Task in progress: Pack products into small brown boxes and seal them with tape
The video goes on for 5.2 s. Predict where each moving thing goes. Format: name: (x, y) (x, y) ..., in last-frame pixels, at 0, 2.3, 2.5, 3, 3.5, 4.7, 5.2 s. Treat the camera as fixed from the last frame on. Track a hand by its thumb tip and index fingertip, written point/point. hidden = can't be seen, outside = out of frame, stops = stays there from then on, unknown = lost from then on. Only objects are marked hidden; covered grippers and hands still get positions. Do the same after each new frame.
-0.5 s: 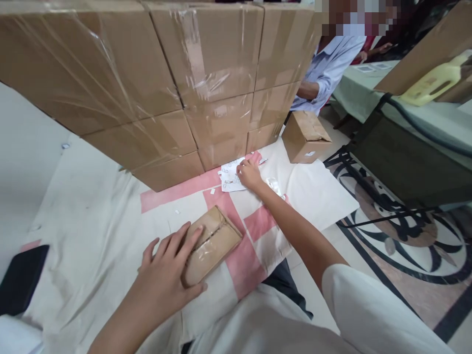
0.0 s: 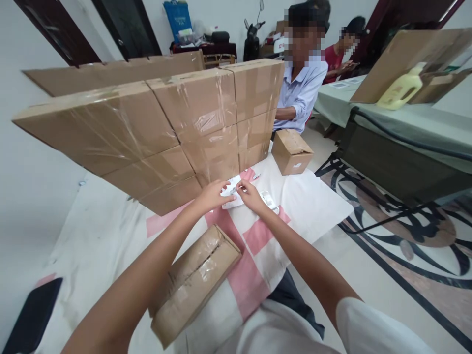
small brown cardboard box: (195, 283) (195, 283) (195, 283) (199, 273) (200, 272) (322, 221) (318, 183)
small white sticker: hidden (279, 239) (284, 240) (250, 238) (229, 247) hidden hidden
left hand: (234, 195)/(232, 189) (243, 192)/(238, 186) (238, 190)/(233, 188) (224, 272)/(217, 233) (222, 274)/(221, 237) unknown
right hand: (238, 188)/(237, 190) (282, 236)/(282, 242) (285, 239)/(284, 245) (251, 237)/(252, 240) (230, 246)/(230, 241) (333, 253)/(385, 234) (312, 197)/(353, 196)

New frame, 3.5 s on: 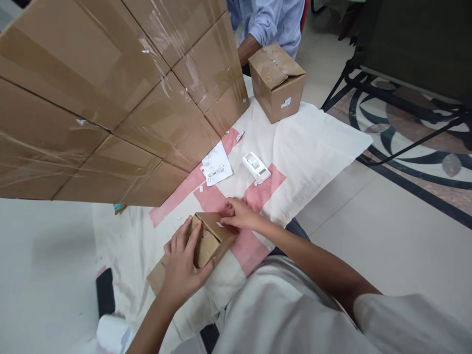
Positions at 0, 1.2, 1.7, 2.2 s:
small brown cardboard box: (196, 252) (314, 176) (312, 122) (281, 119)
right hand: (221, 223)/(220, 218) (329, 213)/(411, 172) (306, 145)/(367, 125) (263, 162)/(278, 173)

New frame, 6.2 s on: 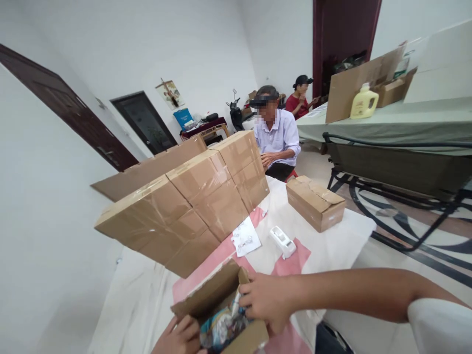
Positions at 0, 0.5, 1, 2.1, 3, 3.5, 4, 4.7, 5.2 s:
small brown cardboard box: (220, 317) (215, 309) (218, 310) (227, 294) (230, 302) stops
strip of clear tape: hidden hidden hidden hidden hidden hidden hidden (294, 252) (303, 273)
right hand: (266, 333)/(256, 316) (246, 317)/(232, 294) (308, 266)/(303, 258) (258, 282)/(263, 264) (284, 233)/(286, 242) (283, 240)/(287, 244) (288, 246)/(299, 252) (291, 251)/(295, 256) (305, 274)/(323, 285)

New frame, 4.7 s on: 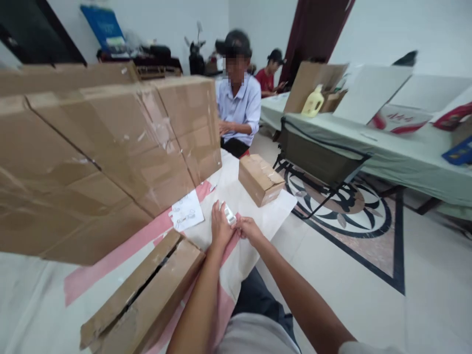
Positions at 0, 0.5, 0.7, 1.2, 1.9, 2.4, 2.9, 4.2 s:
small brown cardboard box: (146, 300) (146, 300) (146, 300) (146, 300) (128, 305) (140, 292) (136, 290) (150, 290)
strip of clear tape: (236, 224) (241, 243) (233, 260) (217, 286) hidden hidden hidden hidden
left hand: (237, 216)/(225, 202) (231, 244)/(231, 232) (232, 265)/(235, 259) (212, 289)/(217, 293) (115, 332)/(112, 342) (146, 292)/(131, 289) (127, 293)/(111, 302) (75, 350)/(73, 338)
right hand: (233, 224)/(237, 227) (243, 244)/(255, 251) (236, 261)/(249, 268) (217, 292)/(225, 301) (160, 278)/(150, 259) (163, 272)/(152, 258) (163, 272)/(153, 258) (197, 220)/(203, 211)

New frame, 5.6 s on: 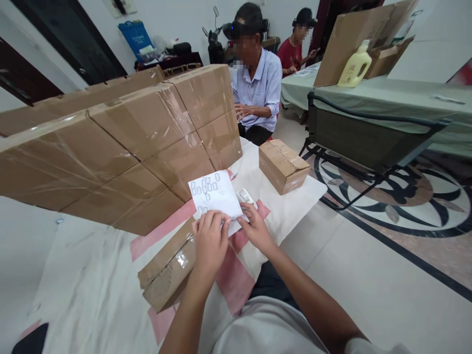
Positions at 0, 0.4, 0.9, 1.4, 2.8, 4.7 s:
small brown cardboard box: (176, 265) (176, 265) (183, 254) (184, 251) (173, 256) (193, 250)
white label sheet with scribbles: (216, 200) (225, 207) (220, 201) (218, 197) (211, 196) (211, 196)
small white sticker: hidden (160, 217) (180, 240) (182, 241) (208, 229) hidden
left hand: (227, 220)/(230, 222) (159, 221)/(161, 224) (176, 242)/(177, 245) (181, 243)/(179, 246) (189, 243)/(192, 232) (192, 246)/(183, 232)
right hand: (237, 217)/(237, 206) (242, 216)/(241, 206) (231, 207)/(231, 198) (209, 203)/(211, 193) (209, 227)/(211, 234) (213, 234)/(228, 237)

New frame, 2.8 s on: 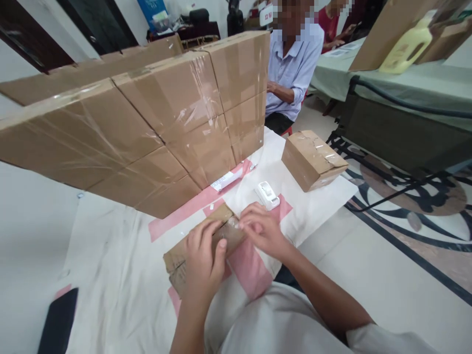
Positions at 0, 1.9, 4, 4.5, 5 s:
small brown cardboard box: (205, 251) (222, 241) (229, 274) stops
left hand: (219, 237)/(220, 225) (217, 238)/(206, 222) unknown
right hand: (240, 223)/(240, 229) (235, 227)/(250, 231) unknown

